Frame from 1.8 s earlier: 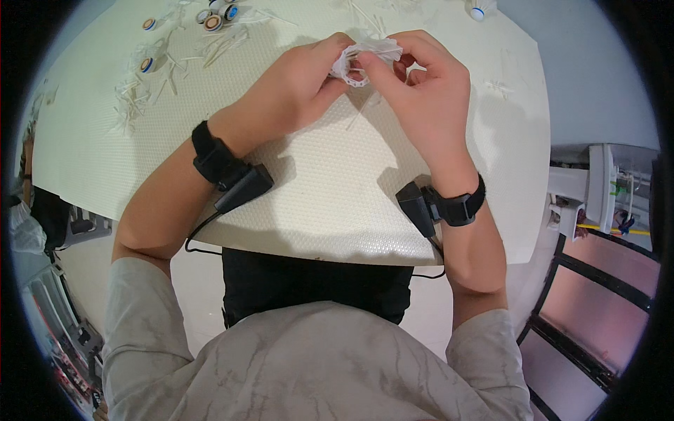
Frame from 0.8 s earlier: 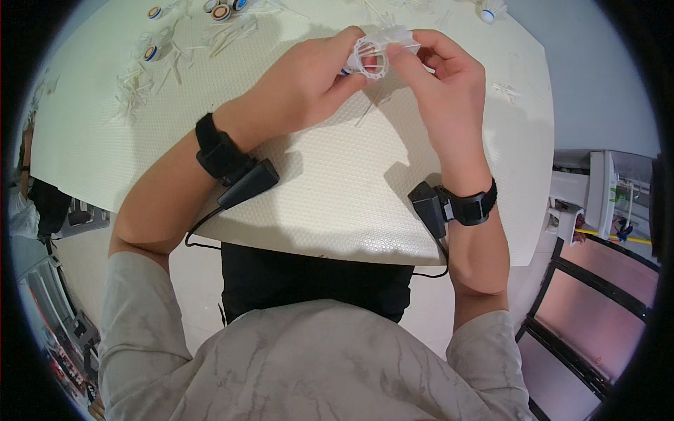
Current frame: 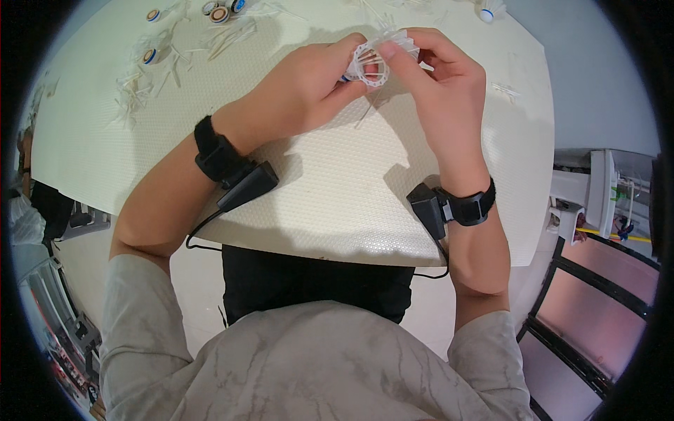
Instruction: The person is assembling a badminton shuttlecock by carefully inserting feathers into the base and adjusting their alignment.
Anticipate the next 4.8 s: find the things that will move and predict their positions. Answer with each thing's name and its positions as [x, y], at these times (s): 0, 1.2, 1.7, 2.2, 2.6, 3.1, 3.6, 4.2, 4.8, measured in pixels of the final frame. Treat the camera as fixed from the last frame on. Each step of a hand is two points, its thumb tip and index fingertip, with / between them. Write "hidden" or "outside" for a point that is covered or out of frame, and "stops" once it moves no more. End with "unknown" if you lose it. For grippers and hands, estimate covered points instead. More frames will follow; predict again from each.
partly assembled white shuttlecock: [372, 61] [368, 58] [359, 48] [338, 32] [340, 37] [344, 41] [331, 36] [325, 29] [323, 28]
white feather: [372, 104] [372, 104] [372, 104] [372, 104] [362, 109] [357, 107] [386, 65] [384, 51] [388, 43]
left hand: [365, 81]/[368, 58] [366, 80]/[369, 54] [359, 71]/[356, 47] [360, 51]/[353, 45] [362, 57]/[347, 50] [366, 68]/[348, 52] [354, 66]/[345, 57] [357, 58]/[348, 47] [351, 52]/[345, 46]
right hand: [383, 49]/[387, 42] [397, 45]/[397, 43] [398, 38]/[401, 32] [380, 107]/[374, 91] [369, 102]/[376, 96] [367, 99]/[371, 96] [378, 70]/[380, 46] [393, 46]/[388, 49] [397, 41]/[390, 46]

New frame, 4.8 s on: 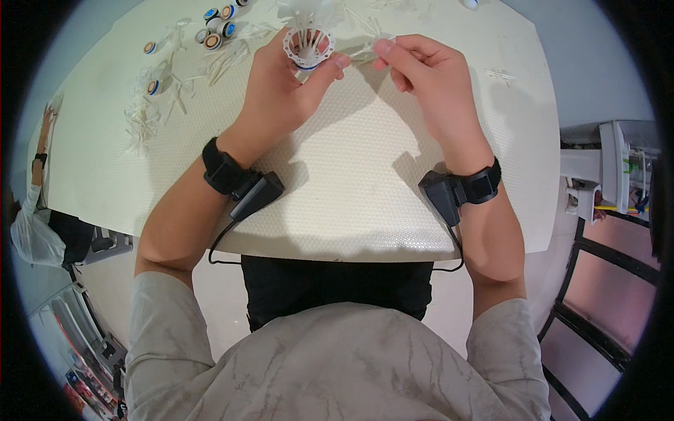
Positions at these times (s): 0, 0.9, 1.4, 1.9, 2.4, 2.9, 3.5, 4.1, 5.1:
partly assembled white shuttlecock: [309, 42] [338, 46] [343, 51] [346, 53] [345, 51] [351, 48] [354, 53] [353, 58] [351, 64]
white feather: [371, 47] [395, 34] [392, 38] [393, 39] [377, 42] [378, 51] [381, 43] [376, 48] [373, 53]
left hand: [338, 61]/[332, 56] [352, 67]/[336, 49] [350, 70]/[340, 47] [349, 70]/[342, 50] [349, 70]/[338, 50] [352, 69]/[349, 45] [349, 68]/[354, 31] [351, 78]/[342, 53] [350, 84]/[347, 44]
right hand: [380, 43]/[375, 50] [422, 28]/[405, 25] [415, 36]/[404, 30] [416, 34]/[406, 32] [399, 52]/[397, 44] [407, 57]/[397, 48] [399, 36]/[393, 42] [393, 41]/[387, 47] [385, 49]/[386, 52]

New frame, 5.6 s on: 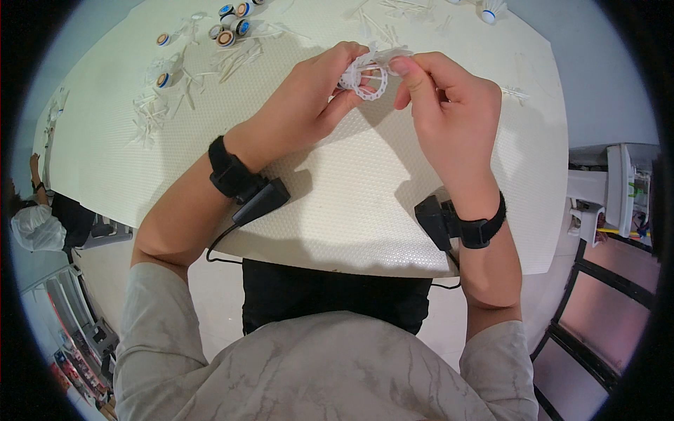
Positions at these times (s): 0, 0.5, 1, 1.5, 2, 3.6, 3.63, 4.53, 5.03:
partly assembled white shuttlecock: [369, 75] [368, 60] [371, 70] [373, 74] [374, 74] [329, 54] [331, 53] [302, 36] [304, 37]
white feather: hidden hidden hidden hidden hidden [368, 70] [368, 71] [387, 49] [391, 53]
left hand: [363, 94]/[366, 52] [363, 87]/[363, 53] [367, 89]/[353, 69] [367, 88]/[358, 65] [366, 88]/[365, 61] [359, 73]/[350, 58] [359, 72]/[350, 59] [352, 59]/[335, 50] [354, 58]/[335, 51]
right hand: [398, 62]/[396, 69] [383, 67]/[396, 55] [393, 58]/[400, 55] [382, 69]/[392, 56] [392, 67]/[396, 56] [379, 69]/[385, 64] [378, 69]/[385, 64] [389, 56]/[383, 59] [391, 56]/[382, 49]

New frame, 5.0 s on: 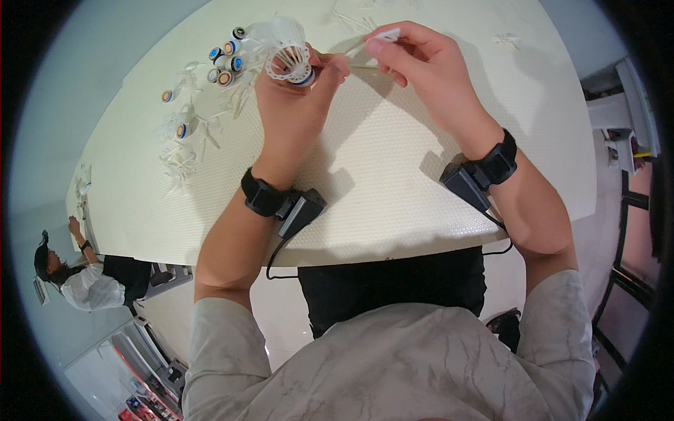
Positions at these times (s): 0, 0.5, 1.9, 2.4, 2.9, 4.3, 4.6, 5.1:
partly assembled white shuttlecock: [289, 58] [330, 53] [346, 62] [347, 65] [345, 66] [347, 57] [351, 58] [346, 64]
white feather: [372, 44] [387, 34] [370, 46] [369, 49] [365, 51] hidden hidden hidden
left hand: [341, 61]/[321, 61] [351, 67]/[339, 51] [349, 75]/[341, 36] [348, 76]/[345, 42] [348, 80]/[343, 48] [358, 65]/[344, 53] [350, 67]/[341, 57] [353, 74]/[343, 61]
right hand: [372, 47]/[363, 43] [402, 28]/[388, 24] [389, 37]/[384, 38] [384, 46]/[379, 40] [378, 49]/[372, 47] [395, 27]/[395, 29] [394, 26]/[392, 28] [401, 22]/[397, 26]

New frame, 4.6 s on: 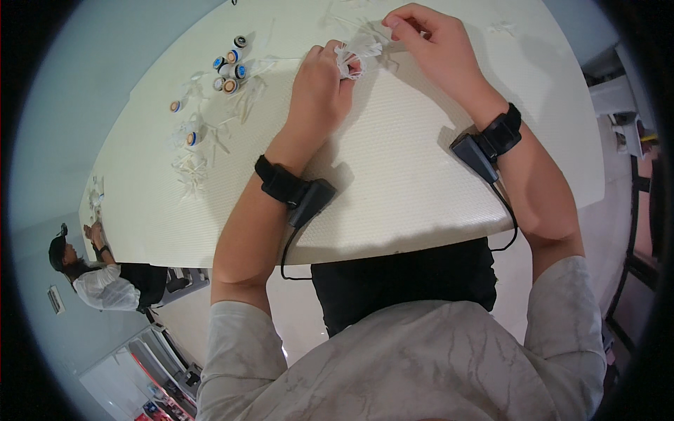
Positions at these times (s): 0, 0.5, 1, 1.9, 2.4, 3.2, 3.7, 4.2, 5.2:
partly assembled white shuttlecock: [354, 58] [349, 64] [350, 64] [353, 69] [308, 51] [338, 56] stops
white feather: hidden hidden hidden [376, 32] [351, 44] [365, 51] [368, 43] [369, 51] [367, 53]
right hand: [393, 23]/[391, 25] [399, 19]/[396, 23] [397, 23]/[396, 28] [389, 33]/[387, 32] [362, 61]/[352, 57] [376, 51]/[377, 48] [379, 44]/[378, 47] [383, 50]/[381, 54] [379, 51]/[386, 58]

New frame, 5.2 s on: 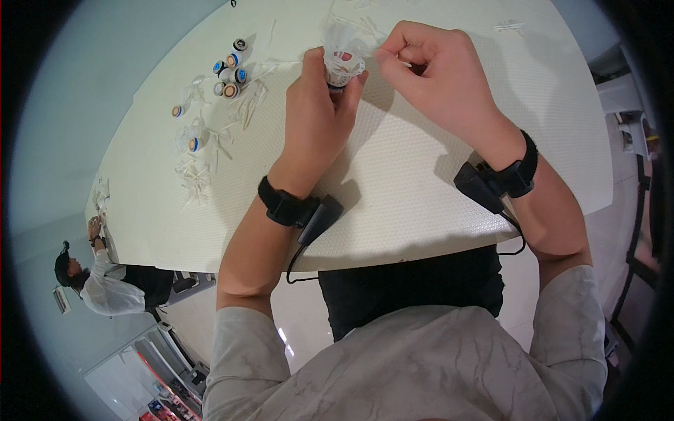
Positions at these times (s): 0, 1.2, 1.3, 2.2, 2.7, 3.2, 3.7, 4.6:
partly assembled white shuttlecock: [343, 60] [329, 66] [328, 65] [348, 69] [354, 75] [359, 73] stops
white feather: hidden [378, 24] [374, 28] [388, 22] [393, 31] [390, 25] [392, 30] [383, 43]
left hand: [366, 71]/[342, 60] [365, 73]/[353, 60] [365, 76]/[354, 64] [377, 82]/[367, 73] [380, 87]/[366, 79] [377, 87]/[356, 82] [378, 88]/[361, 81] [381, 92]/[361, 82]
right hand: [383, 53]/[390, 59] [381, 39]/[368, 41] [376, 43]/[365, 45] [393, 28]/[377, 31] [383, 48]/[384, 47] [394, 33]/[396, 18] [404, 29]/[404, 14] [401, 35]/[402, 29]

